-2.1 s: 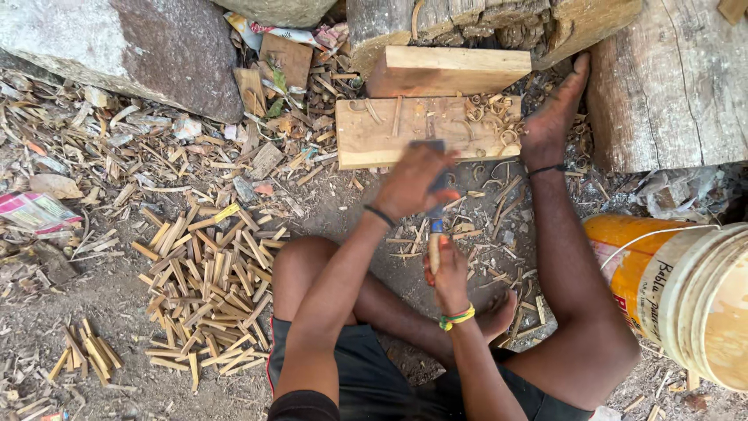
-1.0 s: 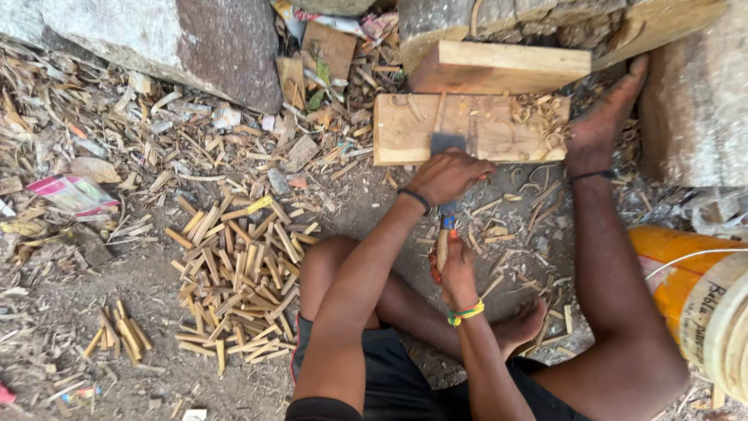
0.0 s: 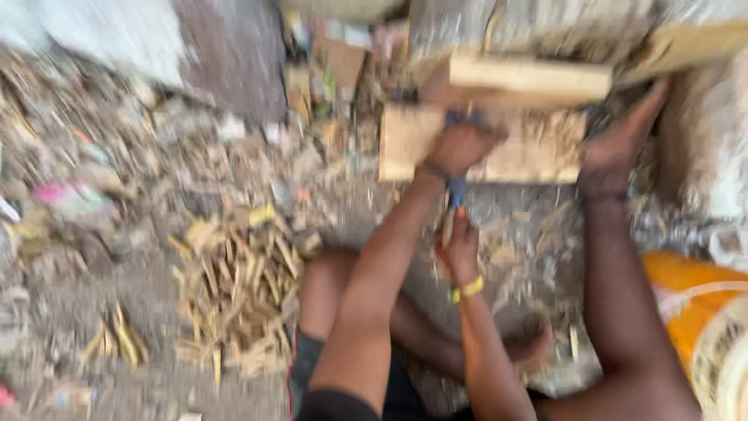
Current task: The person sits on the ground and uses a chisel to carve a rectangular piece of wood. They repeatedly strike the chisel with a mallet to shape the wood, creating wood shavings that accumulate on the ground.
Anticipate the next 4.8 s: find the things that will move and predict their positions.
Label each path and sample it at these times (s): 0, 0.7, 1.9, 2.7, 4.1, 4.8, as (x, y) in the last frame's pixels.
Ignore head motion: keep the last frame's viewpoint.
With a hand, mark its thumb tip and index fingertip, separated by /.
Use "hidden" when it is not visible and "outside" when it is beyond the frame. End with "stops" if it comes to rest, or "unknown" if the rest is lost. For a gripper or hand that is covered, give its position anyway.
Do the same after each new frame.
wide-bladed chisel with wooden handle: (458, 182) (487, 223) (469, 226) (465, 209) (471, 219) (466, 197)
left hand: (494, 137)/(502, 130) (530, 209)/(521, 204) (511, 212)/(489, 210) (509, 202)/(484, 201) (521, 209)/(506, 205) (510, 193)/(492, 190)
right hand: (463, 222)/(446, 233) (497, 250)/(478, 261) (482, 253)/(463, 266) (471, 240)/(455, 254) (480, 243)/(463, 257) (471, 225)/(454, 237)

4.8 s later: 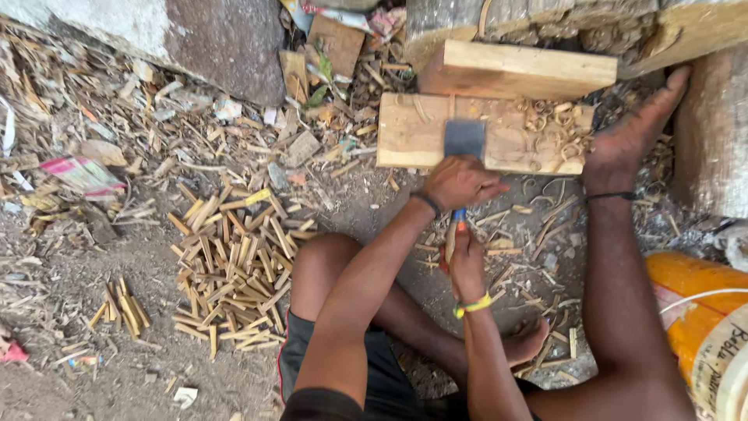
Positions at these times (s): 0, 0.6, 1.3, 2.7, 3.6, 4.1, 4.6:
wide-bladed chisel with wooden handle: (459, 196) (475, 189) (498, 229) (460, 220) (440, 211) (437, 203) (437, 196)
left hand: (504, 194)/(486, 190) (503, 179)/(489, 174) (460, 157)/(458, 136) (487, 199)/(486, 162) (486, 202)/(471, 195) (482, 193)/(467, 185) (486, 183)/(469, 176)
right hand: (464, 225)/(447, 236) (485, 216)/(461, 224) (503, 260)/(483, 268) (464, 247)/(447, 258) (448, 242)/(431, 252) (438, 236)/(423, 246) (439, 225)/(424, 236)

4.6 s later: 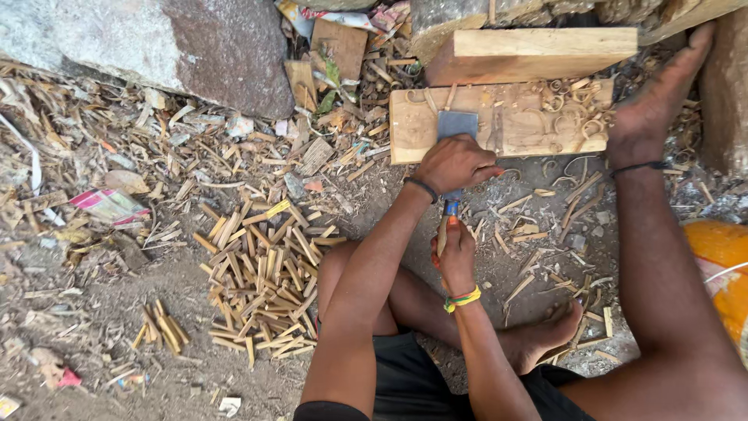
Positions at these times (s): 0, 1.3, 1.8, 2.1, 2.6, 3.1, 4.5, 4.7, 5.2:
wide-bladed chisel with wooden handle: (451, 191) (611, 203) (617, 236) (649, 282) (543, 346) (544, 318) (529, 321) (530, 329) (521, 323)
short thin wooden stick: (450, 98) (450, 98) (449, 131) (387, 201) (254, 290) hidden (180, 373) stops
left hand: (501, 172)/(483, 167) (472, 157)/(454, 134) (450, 168)/(444, 159) (391, 244)/(397, 238) (251, 326)/(249, 321) (207, 377)/(185, 388) (232, 344)/(233, 341) (234, 339)/(235, 335) (260, 364)/(258, 356)
right hand: (456, 220)/(441, 233) (599, 236)/(563, 235) (613, 271)/(575, 271) (639, 318)/(597, 313) (632, 215)/(658, 184) (614, 187)/(683, 156) (600, 187)/(685, 156) (607, 190)/(696, 159) (596, 166)/(701, 125)

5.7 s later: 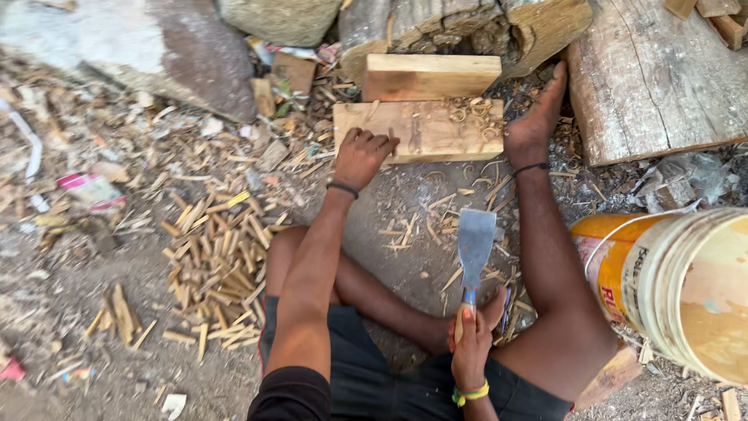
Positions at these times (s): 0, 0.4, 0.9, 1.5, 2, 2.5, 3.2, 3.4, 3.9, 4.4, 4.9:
wide-bladed chisel with wooden handle: (471, 280) (456, 282) (453, 275) (440, 214) (407, 197) (404, 192) (403, 199) (403, 197) (402, 179) (422, 171) (412, 203)
left hand: (382, 152)/(393, 143) (377, 129)/(388, 118) (393, 144)/(379, 105) (399, 149)/(377, 110) (440, 188)/(434, 177) (440, 183)/(424, 183) (433, 178)/(437, 168) (432, 177)/(435, 170) (429, 151)/(431, 146) (464, 151)/(462, 146) (441, 187)/(429, 189)
right hand: (526, 126)/(559, 66) (520, 120)/(548, 62) (516, 120)/(550, 62) (521, 101)/(542, 61) (513, 88)/(535, 60) (525, 76)/(540, 57) (523, 85)/(541, 67) (499, 99)/(536, 71) (501, 116)/(536, 89) (495, 104)/(528, 72) (510, 105)/(533, 68)

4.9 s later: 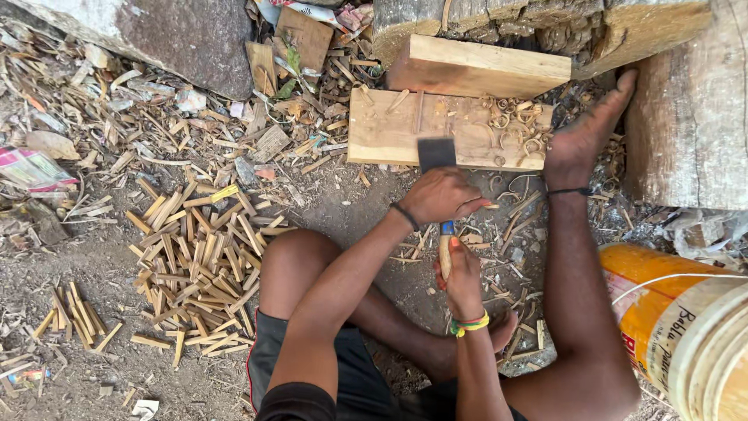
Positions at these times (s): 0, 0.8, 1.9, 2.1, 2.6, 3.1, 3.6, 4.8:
wide-bladed chisel with wooden handle: (445, 214) (433, 204) (432, 206) (432, 205) (428, 201) (430, 165) (449, 174) (433, 192)
left hand: (486, 205)/(469, 202) (476, 197)/(459, 192) (473, 193)/(451, 192) (472, 192)/(454, 190) (470, 189)/(450, 187) (477, 154)/(471, 151) (499, 158)/(480, 157) (474, 173)/(454, 173)
right hand: (585, 113)/(631, 76) (595, 99)/(631, 71) (587, 103)/(626, 75) (591, 102)/(628, 73) (558, 111)/(618, 74) (561, 107)/(624, 78) (586, 108)/(623, 72) (573, 107)/(621, 74)

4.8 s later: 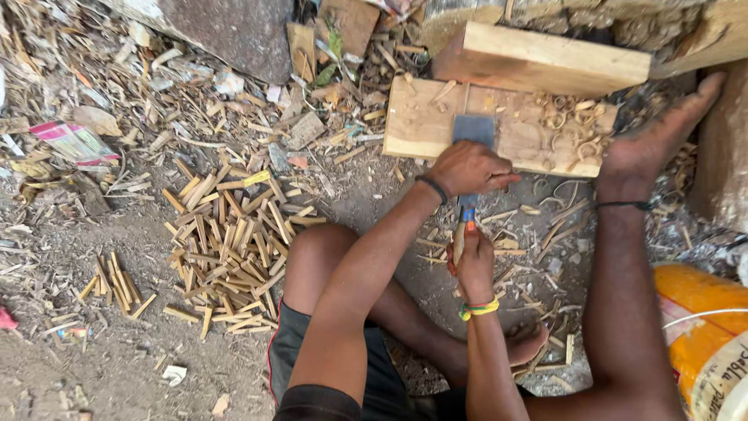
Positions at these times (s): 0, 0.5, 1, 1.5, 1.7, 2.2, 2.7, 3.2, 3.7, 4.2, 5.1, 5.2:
wide-bladed chisel with wooden handle: (469, 196) (468, 168) (469, 172) (490, 197) (491, 205) (492, 206) (491, 204) (490, 206) (481, 214) (467, 209) (460, 206) (458, 203)
short thin wooden stick: (464, 101) (464, 101) (463, 103) (462, 106) (452, 118) (459, 110) (456, 118) (459, 102) stops
left hand: (517, 182)/(495, 179) (518, 151)/(506, 146) (523, 148)/(503, 142) (466, 145)/(461, 112) (463, 145)/(456, 111) (460, 139)/(455, 106) (459, 138)/(453, 106) (453, 128)/(446, 107) (506, 202)/(509, 148) (517, 215)/(496, 202) (506, 203)/(496, 192) (507, 199)/(493, 188)
right hand: (644, 118)/(713, 85) (612, 146)/(695, 84) (646, 155)/(738, 99) (638, 147)/(727, 88) (641, 140)/(723, 89) (660, 131)/(733, 86) (653, 132)/(727, 85) (653, 135)/(727, 91) (661, 128)/(726, 88) (649, 136)/(735, 80) (637, 137)/(729, 80) (643, 136)/(731, 73)

